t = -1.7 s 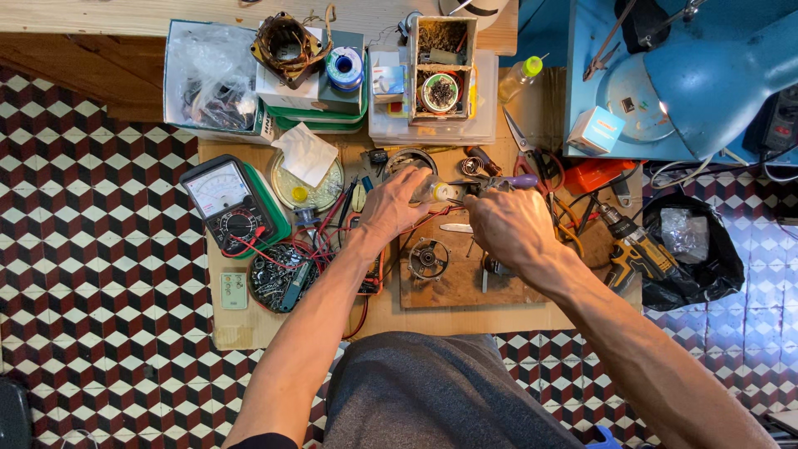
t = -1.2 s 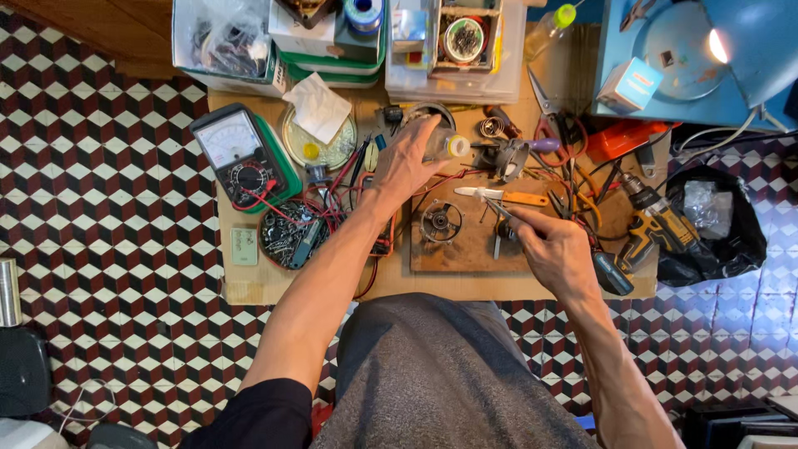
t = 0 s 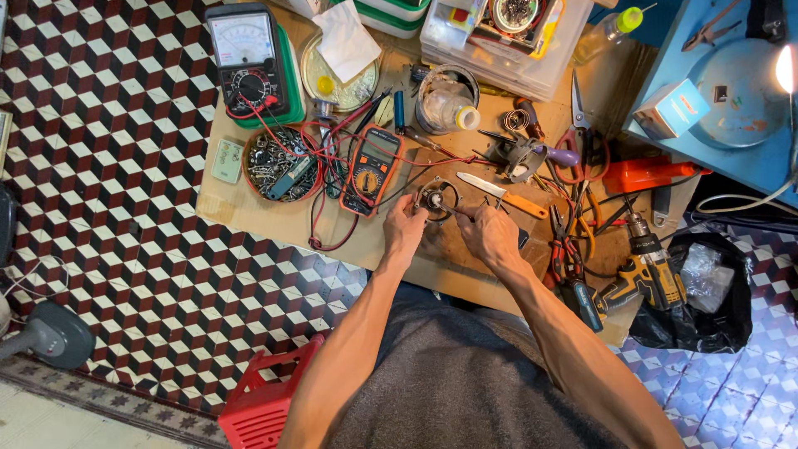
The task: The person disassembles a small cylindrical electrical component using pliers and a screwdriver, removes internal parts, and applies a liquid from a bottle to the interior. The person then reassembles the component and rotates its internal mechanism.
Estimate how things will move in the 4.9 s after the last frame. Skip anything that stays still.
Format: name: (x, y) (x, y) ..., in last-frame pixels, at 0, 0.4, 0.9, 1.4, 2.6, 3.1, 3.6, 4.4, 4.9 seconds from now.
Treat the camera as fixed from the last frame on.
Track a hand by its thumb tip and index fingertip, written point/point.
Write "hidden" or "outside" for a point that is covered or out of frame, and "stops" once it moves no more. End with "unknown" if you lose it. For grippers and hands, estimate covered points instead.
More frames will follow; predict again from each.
metal tweezers: (460, 212) (514, 196) (570, 205) (571, 204) (594, 200) (592, 211) (785, 277) (776, 251) (691, 252)
round metal motor end housing: (436, 200) (488, 181) (553, 187) (574, 189) (599, 198) (558, 180) (602, 207) (592, 198) (600, 217)
left hand: (422, 208)/(416, 195) (468, 201)/(453, 171) (535, 209)/(526, 160) (552, 208)/(556, 156) (587, 205)/(586, 175) (547, 175)/(537, 157) (560, 188)/(577, 184) (548, 186)/(559, 181) (564, 199)/(567, 186)
right hand: (460, 214)/(457, 210) (519, 214)/(517, 204) (576, 232)/(575, 205) (587, 216)/(571, 202) (598, 207)/(587, 209) (604, 220)/(593, 222) (771, 289)/(742, 259) (746, 248)/(733, 236) (647, 247)/(661, 228)

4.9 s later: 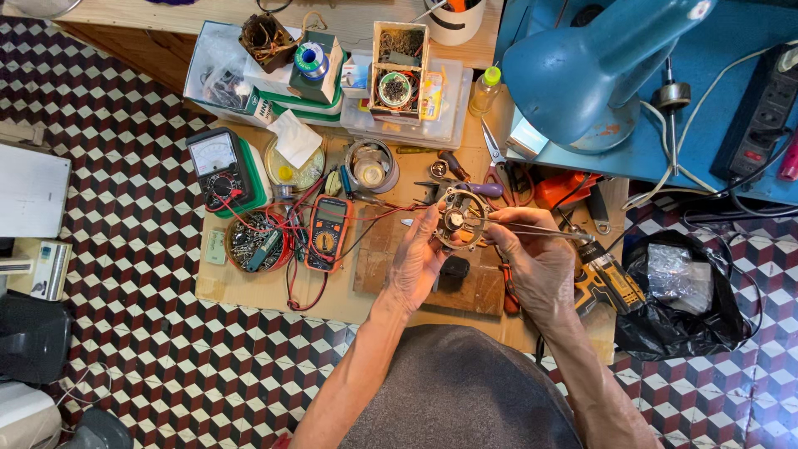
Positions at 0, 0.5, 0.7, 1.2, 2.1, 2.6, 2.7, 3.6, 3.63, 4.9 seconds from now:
metal tweezers: (526, 228) (516, 237) (514, 235) (517, 235) (513, 240) (513, 240) (506, 246) (505, 238) (504, 238) (531, 241)
left hand: (428, 212)/(444, 206) (427, 213)/(446, 210) (429, 214)/(444, 212) (436, 215)/(449, 213) (440, 215)/(453, 211) (437, 215)/(447, 206) (441, 217)/(449, 205) (448, 216)/(455, 210) (449, 216)/(454, 211) (415, 210)/(430, 211)
right hand: (493, 233)/(500, 216) (479, 242)/(487, 225) (480, 240)/(487, 224) (486, 240)/(493, 225) (484, 240)/(489, 226) (480, 232)/(476, 221) (477, 234)/(474, 222) (476, 233)/(475, 222) (476, 234)/(475, 222) (493, 229)/(493, 219)

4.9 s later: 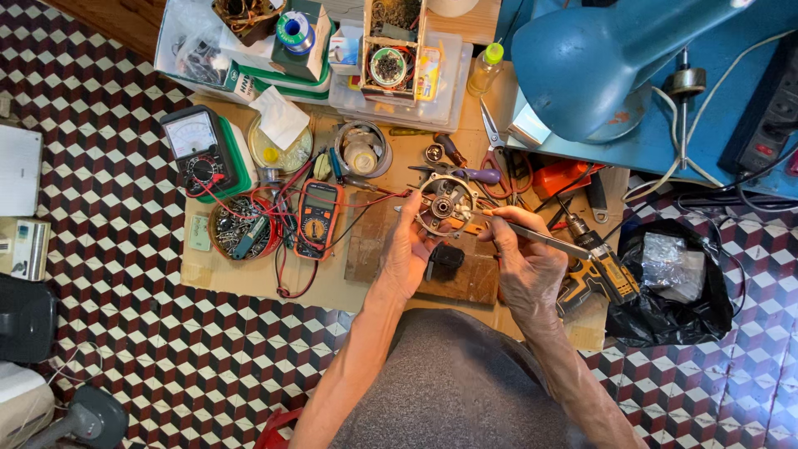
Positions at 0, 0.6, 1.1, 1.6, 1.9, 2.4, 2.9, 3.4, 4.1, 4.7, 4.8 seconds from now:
metal tweezers: (539, 237) (507, 237) (498, 258) (511, 255) (518, 251) (574, 242) (486, 198) (495, 189) (514, 196) (519, 200) (521, 199)
round metal motor end housing: (444, 206) (457, 211) (458, 207) (459, 213) (459, 209) (453, 208) (462, 215) (465, 210) (482, 216) (493, 221) (493, 221)
left hand: (413, 198)/(429, 198) (429, 206)/(439, 204) (422, 204)/(445, 187) (438, 207)/(453, 188) (449, 216)/(454, 189) (449, 219)/(447, 191) (463, 224)/(462, 201) (470, 210)/(454, 191) (474, 229)/(476, 209) (481, 238)/(485, 206) (481, 236)/(490, 207)
right hand: (498, 223)/(498, 212) (474, 224)/(476, 212) (465, 239)/(467, 227) (475, 238)/(476, 226) (485, 237)/(485, 224) (545, 227)/(541, 219) (497, 212)/(478, 216) (489, 211)/(482, 216) (494, 208)/(490, 211) stops

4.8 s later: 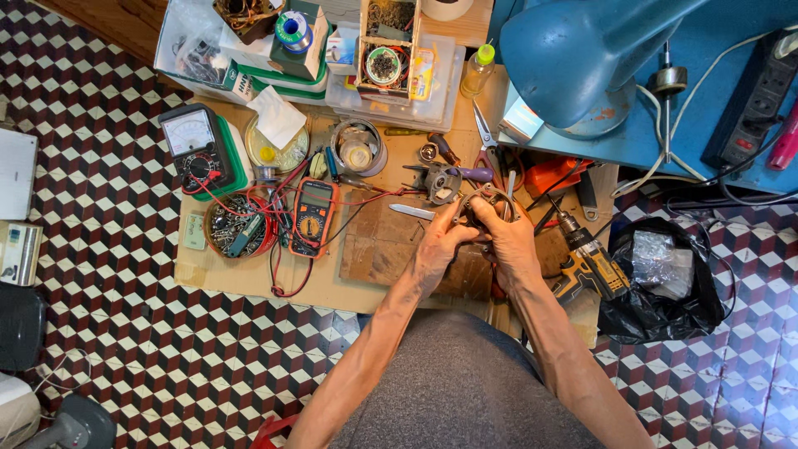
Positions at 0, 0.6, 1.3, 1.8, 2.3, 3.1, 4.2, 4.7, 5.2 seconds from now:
metal tweezers: (510, 191) (509, 189) (506, 187) (497, 192) (517, 193) (526, 191) (525, 194) (524, 172) (519, 162)
round metal motor end housing: (484, 213) (481, 212) (472, 206) (466, 206) (476, 210) (489, 205) (488, 209) (487, 185) (484, 164)
left hand: (472, 228)/(480, 201) (472, 212)/(480, 203) (463, 196)/(469, 195) (474, 200)/(466, 194) (489, 209)/(472, 196) (475, 212)/(484, 197) (468, 225)/(483, 205) (476, 179)/(486, 181) (482, 171)/(484, 158)
right hand: (478, 201)/(481, 207) (469, 215)/(486, 204) (499, 205)/(487, 210) (491, 210)/(485, 210) (502, 210)/(497, 218) (501, 206)/(501, 209) (485, 194)/(489, 201) (500, 181)/(497, 187) (500, 166)/(495, 169)

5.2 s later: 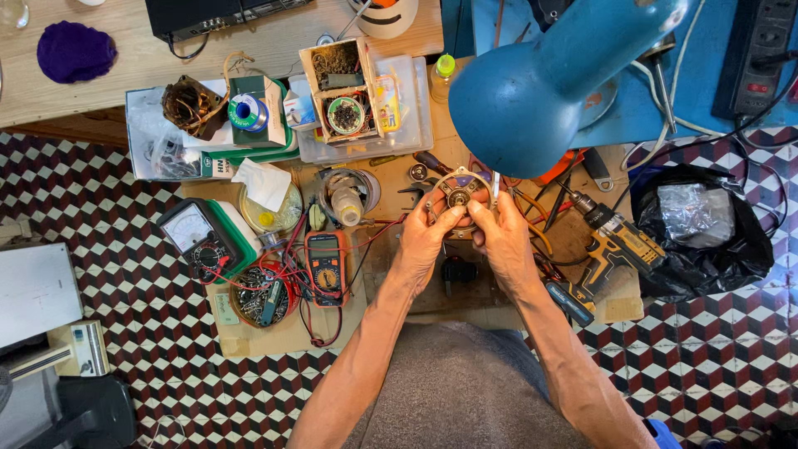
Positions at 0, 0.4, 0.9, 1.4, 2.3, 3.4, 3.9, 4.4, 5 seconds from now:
metal tweezers: (495, 192) (510, 202) (464, 195) (454, 201) (475, 203) (467, 206) (464, 222) (523, 248) (474, 251)
round metal motor end housing: (459, 201) (451, 195) (443, 200) (438, 202) (422, 217) (424, 224) (417, 231) (418, 239) (418, 247)
left hand: (459, 209)/(459, 188) (450, 204)/(446, 184) (444, 209)/(427, 186) (433, 211)/(425, 193) (396, 206)/(411, 197) (397, 203)/(439, 201) (393, 209)/(431, 210) (396, 216)/(435, 220) (400, 222)/(430, 230)
right hand: (475, 204)/(472, 203) (488, 204)/(486, 206) (449, 216)/(453, 218) (447, 217)/(451, 206) (441, 223)/(446, 224) (446, 225)/(449, 215) (452, 230)/(448, 221) (483, 247)/(481, 241) (444, 260)/(445, 239)

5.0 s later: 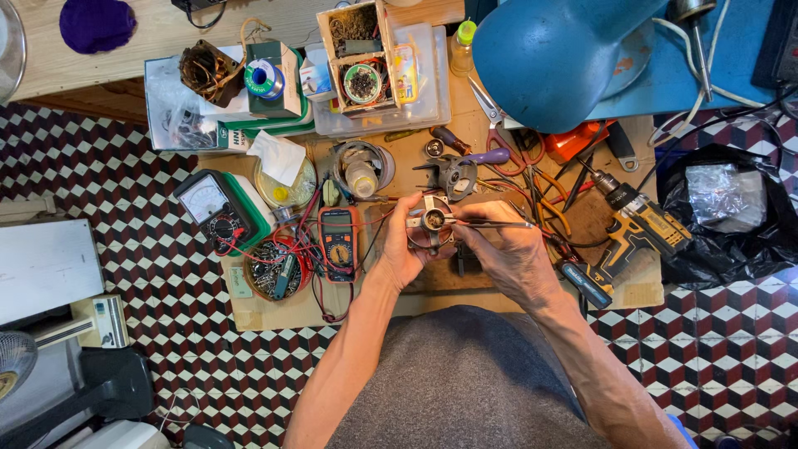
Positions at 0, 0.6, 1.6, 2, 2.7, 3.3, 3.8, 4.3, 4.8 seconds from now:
metal tweezers: (490, 223) (477, 230) (487, 235) (493, 230) (497, 225) (490, 235) (509, 241) (482, 242) (480, 232)

